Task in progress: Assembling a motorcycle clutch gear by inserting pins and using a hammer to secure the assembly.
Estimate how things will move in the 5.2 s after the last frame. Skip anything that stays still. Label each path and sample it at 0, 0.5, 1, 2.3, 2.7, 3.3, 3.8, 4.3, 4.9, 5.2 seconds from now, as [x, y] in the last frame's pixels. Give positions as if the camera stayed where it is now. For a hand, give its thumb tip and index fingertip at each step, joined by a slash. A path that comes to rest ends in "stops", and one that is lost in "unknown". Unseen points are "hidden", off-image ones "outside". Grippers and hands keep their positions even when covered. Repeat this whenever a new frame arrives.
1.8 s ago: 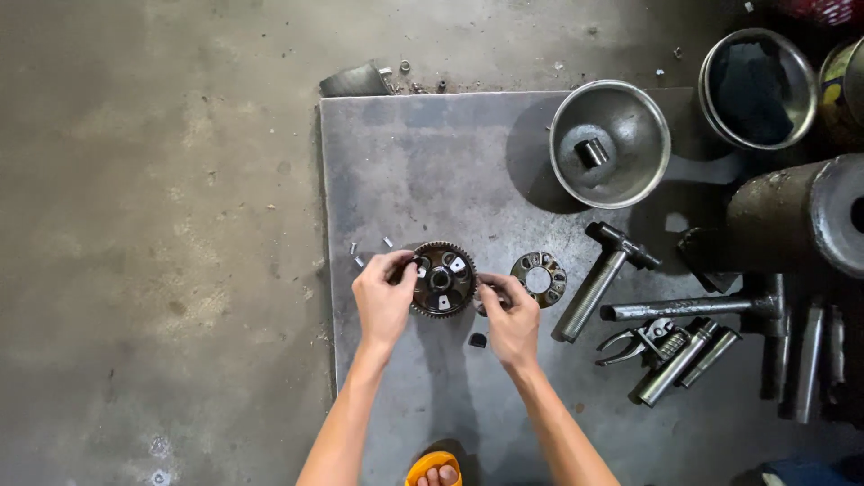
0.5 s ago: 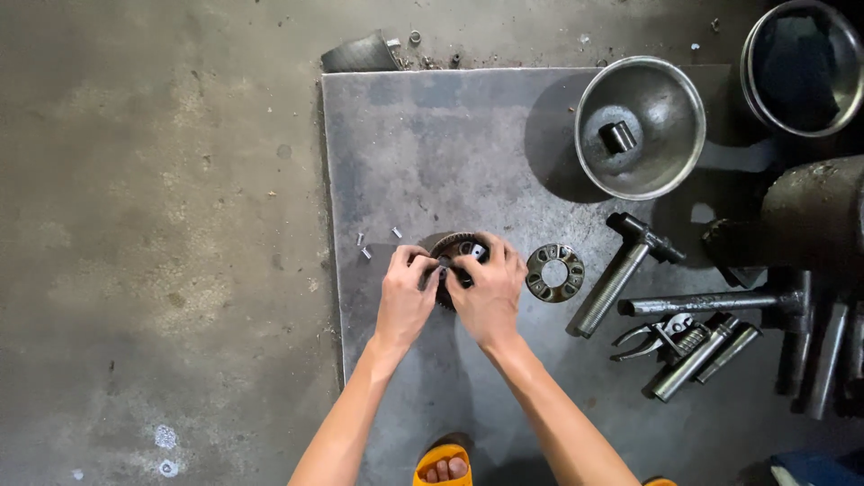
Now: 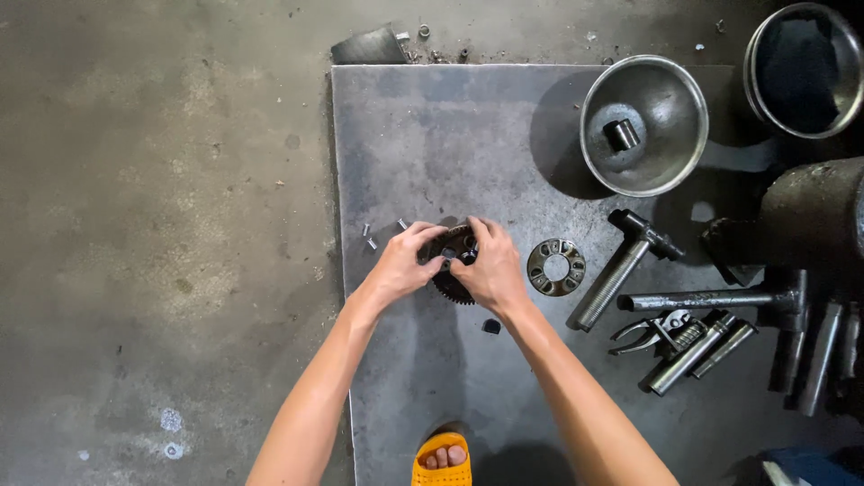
black rubber damper: hidden hidden hidden [496, 299] [496, 325] [493, 302] [473, 250] hidden hidden hidden
left hand: [441, 263]/[447, 230] [443, 250]/[442, 227] [434, 251]/[443, 230] [432, 255]/[426, 241] [476, 302]/[485, 312] [486, 311]/[481, 303] [465, 315]/[436, 239] [465, 321]/[437, 243] [455, 319]/[444, 241] [453, 311]/[442, 235]
right hand: [455, 262]/[470, 216] [458, 249]/[470, 215] [450, 254]/[470, 217] [500, 311]/[505, 292] [502, 328]/[505, 321] [495, 313]/[496, 302] [473, 249]/[481, 255] [471, 239]/[493, 253] [472, 258]/[491, 245] [470, 257]/[491, 246]

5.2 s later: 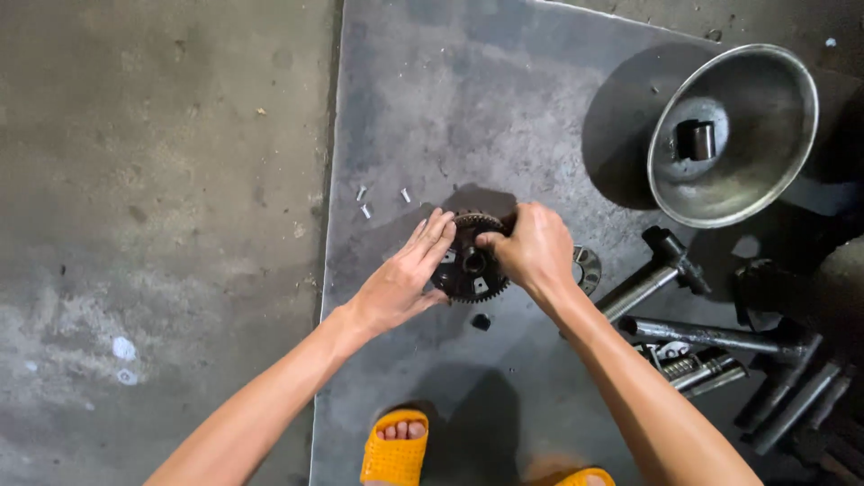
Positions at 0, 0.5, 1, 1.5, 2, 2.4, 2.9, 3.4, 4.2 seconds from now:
toothed clutch gear basket: [471, 259] [468, 254] [467, 244] [476, 248] [474, 266] [469, 257] [466, 254] [486, 273] [488, 278]
black rubber damper: [481, 321] [481, 321] [481, 321] [481, 321] [481, 321] [481, 321] [481, 321] [487, 327] [523, 333]
left hand: [448, 302]/[452, 220] [444, 293]/[448, 215] [442, 287]/[447, 212] [445, 295]/[455, 220] [465, 257]/[460, 213] [473, 230]/[471, 211] [475, 228]/[469, 205] [489, 280]/[480, 230] [499, 316]/[459, 261]
right hand: [479, 244]/[505, 235] [482, 236]/[507, 225] [477, 229]/[503, 215] [497, 218]/[513, 212] [519, 350]/[516, 339] [501, 360]/[493, 353] [499, 341]/[494, 333] [483, 347]/[499, 323] [519, 347]/[529, 318]

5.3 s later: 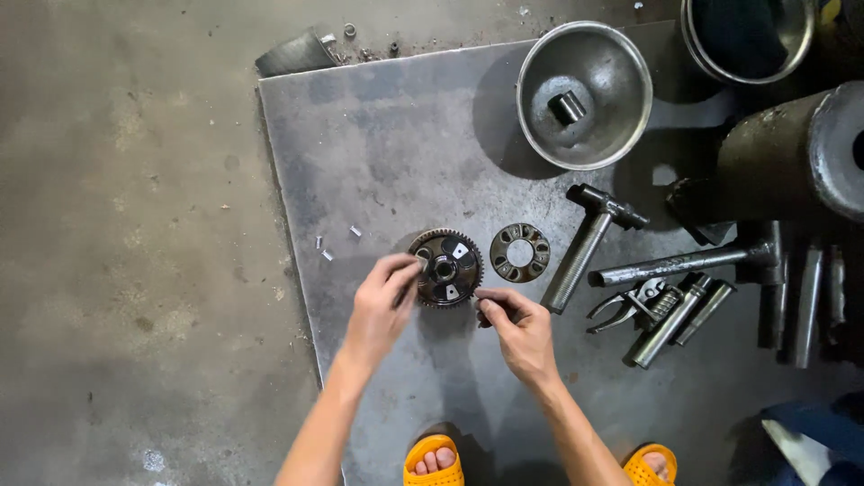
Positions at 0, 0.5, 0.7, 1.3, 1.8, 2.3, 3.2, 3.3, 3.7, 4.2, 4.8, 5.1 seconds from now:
round metal retaining plate: [520, 252] [520, 252] [520, 252] [520, 252] [520, 252] [520, 252] [538, 292] [503, 325] [455, 296] [445, 257] [443, 252] [441, 260]
left hand: [418, 277]/[425, 268] [421, 262]/[420, 254] [416, 264]/[411, 232] [419, 267]/[423, 237] [417, 251]/[418, 237] [418, 284]/[408, 256] [444, 326]/[460, 323] [449, 330]/[479, 334] [443, 299]/[436, 293] [419, 254]/[401, 253] [422, 259]/[404, 256] [368, 261]/[362, 258]
right hand: [485, 304]/[477, 294] [478, 286]/[471, 277] [451, 270]/[463, 240] [429, 267]/[445, 227] [434, 255]/[450, 231] [426, 267]/[442, 238] [544, 303]/[544, 295] [533, 330]/[527, 333] [492, 296]/[490, 288] [479, 253]/[496, 244] [477, 241]/[484, 234] [506, 245]/[500, 247]

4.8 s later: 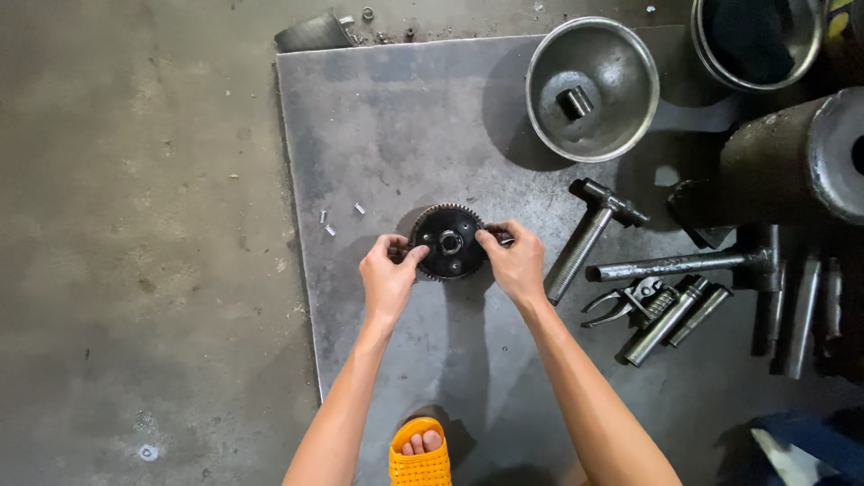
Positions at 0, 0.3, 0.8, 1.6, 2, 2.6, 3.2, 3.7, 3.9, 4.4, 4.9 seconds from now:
toothed clutch gear basket: [448, 242] [446, 248] [446, 248] [449, 249] [443, 238] [437, 332] [469, 357] [474, 361] [472, 355] [471, 353] [470, 343]
round metal retaining plate: [448, 243] [446, 249] [446, 249] [452, 249] [429, 231] [436, 282] [447, 357] [469, 364] [468, 358] [469, 354] [469, 345]
small silver rivet pin: [329, 229] [329, 229] [362, 258] [488, 345] [516, 319] [466, 323] hidden hidden hidden hidden hidden
left hand: [427, 249]/[409, 246] [374, 247]/[368, 244] [367, 268]/[363, 251] [466, 295]/[443, 217] [449, 255]/[426, 216] [391, 349]/[430, 318] [496, 409]/[437, 305] [509, 402]/[453, 317] [511, 397]/[448, 311] [508, 392]/[462, 309] [506, 387]/[464, 298]
right hand: [483, 234]/[490, 229] [511, 240]/[505, 242] [504, 307]/[499, 296] [494, 337]/[488, 326] [527, 319]/[522, 312] [470, 332]/[475, 325] [561, 340]/[471, 315] [525, 373]/[493, 319] [521, 366]/[491, 318] [518, 363]/[486, 322] [513, 350]/[480, 320]

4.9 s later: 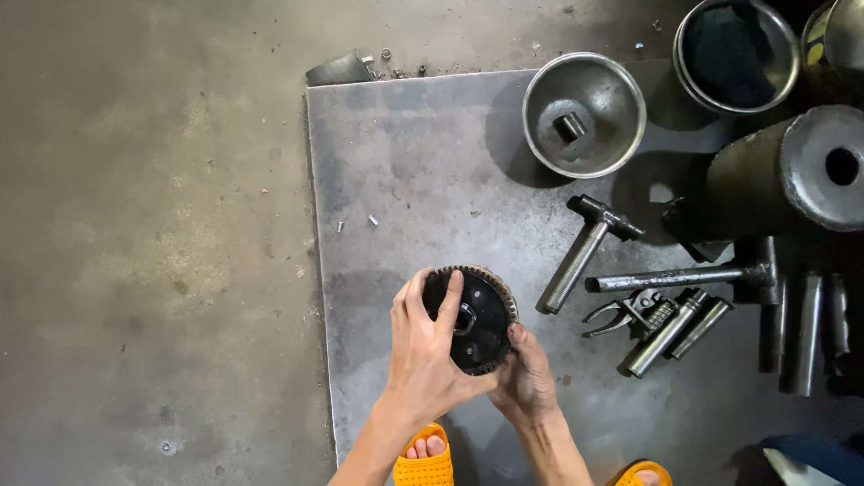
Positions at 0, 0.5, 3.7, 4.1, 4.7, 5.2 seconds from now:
toothed clutch gear basket: [468, 319] [449, 319] [314, 289] [201, 273] [229, 258] [245, 190]
round metal retaining plate: [467, 320] hidden hidden hidden hidden [219, 193]
left hand: [501, 361]/[461, 272] [415, 333]/[446, 295] [248, 287]/[259, 246] [114, 283]/[178, 237] [161, 266]/[219, 234] [256, 215]/[220, 158]

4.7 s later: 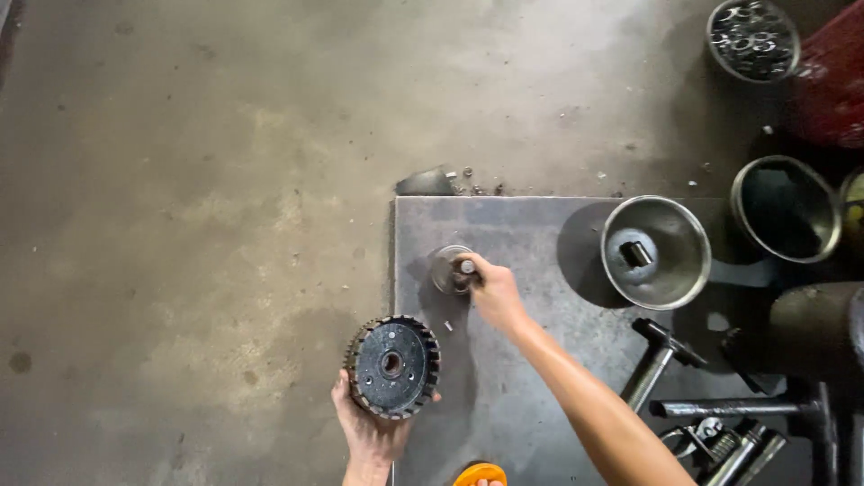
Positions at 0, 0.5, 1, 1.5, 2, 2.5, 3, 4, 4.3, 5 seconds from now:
toothed clutch gear basket: [393, 366] [422, 316] [439, 301] [435, 297] [437, 302] [434, 295] [437, 295] [441, 296] [439, 289] hidden
round metal retaining plate: hidden [401, 315] [439, 304] [435, 299] [437, 303] [434, 297] [437, 296] [441, 297] [439, 289] hidden
left hand: [344, 370]/[379, 339] [437, 344]/[401, 283] [456, 337]/[436, 270] [454, 333]/[436, 266] [451, 338]/[443, 267] [406, 278]/[414, 277] [423, 291]/[415, 279] [433, 294]/[422, 283] [407, 295]/[409, 289] unknown
right hand: [467, 282]/[460, 261] [468, 300]/[454, 280] [469, 300]/[471, 276] [461, 292]/[467, 276] [461, 285]/[468, 281] [464, 285]/[470, 284] [456, 293]/[472, 280] [458, 296]/[476, 283] [475, 293]/[485, 278] [680, 398]/[689, 409]

